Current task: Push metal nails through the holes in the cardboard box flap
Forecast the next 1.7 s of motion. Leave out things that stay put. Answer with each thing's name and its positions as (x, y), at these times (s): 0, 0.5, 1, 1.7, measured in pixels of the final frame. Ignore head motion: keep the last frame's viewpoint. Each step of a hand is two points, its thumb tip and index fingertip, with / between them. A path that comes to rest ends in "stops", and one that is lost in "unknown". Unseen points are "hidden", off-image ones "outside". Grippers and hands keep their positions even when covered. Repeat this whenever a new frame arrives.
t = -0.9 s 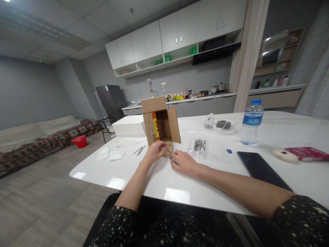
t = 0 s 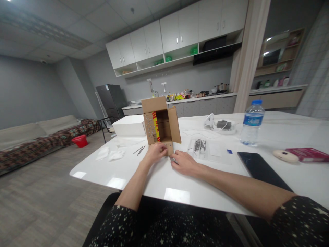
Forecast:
metal nail: (167, 150) (156, 142) (156, 143) (158, 147)
left hand: (166, 150)/(167, 151) (155, 145)/(156, 142) (155, 146)/(156, 145) (152, 147)/(153, 146)

